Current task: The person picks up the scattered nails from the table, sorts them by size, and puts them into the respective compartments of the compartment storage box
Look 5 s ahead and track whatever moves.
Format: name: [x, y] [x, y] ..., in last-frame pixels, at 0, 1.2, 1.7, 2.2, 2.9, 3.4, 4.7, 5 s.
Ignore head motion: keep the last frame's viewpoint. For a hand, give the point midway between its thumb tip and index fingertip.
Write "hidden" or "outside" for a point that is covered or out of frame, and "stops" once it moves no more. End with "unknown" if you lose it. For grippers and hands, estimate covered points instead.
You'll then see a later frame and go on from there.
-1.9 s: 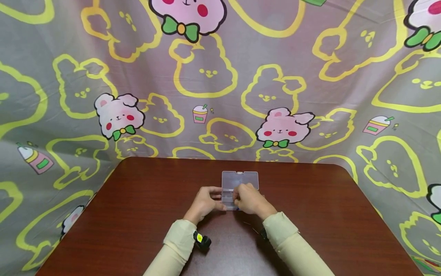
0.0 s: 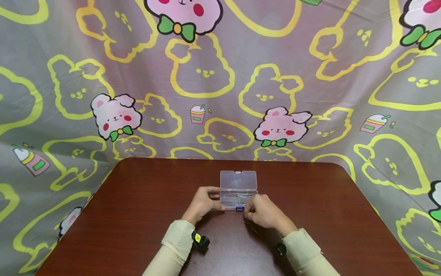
small silver nail: [253, 229] hidden hidden [247, 215] [244, 210] [239, 204] [233, 198] [232, 198]
right hand: [246, 216] [252, 230] [253, 227] [249, 218] [245, 212] [241, 206] [234, 200] [233, 200]

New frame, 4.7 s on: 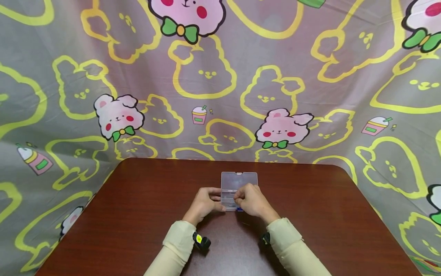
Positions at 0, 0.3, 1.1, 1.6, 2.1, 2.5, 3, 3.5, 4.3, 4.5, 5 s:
small silver nail: [246, 224] [246, 224] [246, 224] [246, 224] [246, 224] [246, 224] [246, 224] [244, 224] [243, 218] [243, 217] [242, 213]
right hand: [235, 201] [234, 201] [232, 204] [233, 203] [237, 209] [241, 215] [243, 223] [244, 226] [243, 224] [245, 221] [244, 218]

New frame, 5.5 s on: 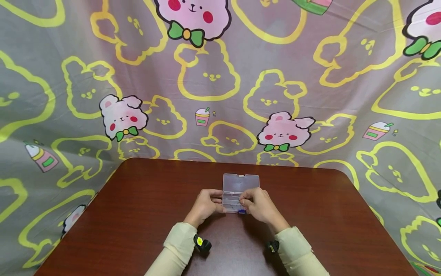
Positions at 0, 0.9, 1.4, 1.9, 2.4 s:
right hand: [241, 202] [234, 199] [234, 201] [231, 204] [231, 205]

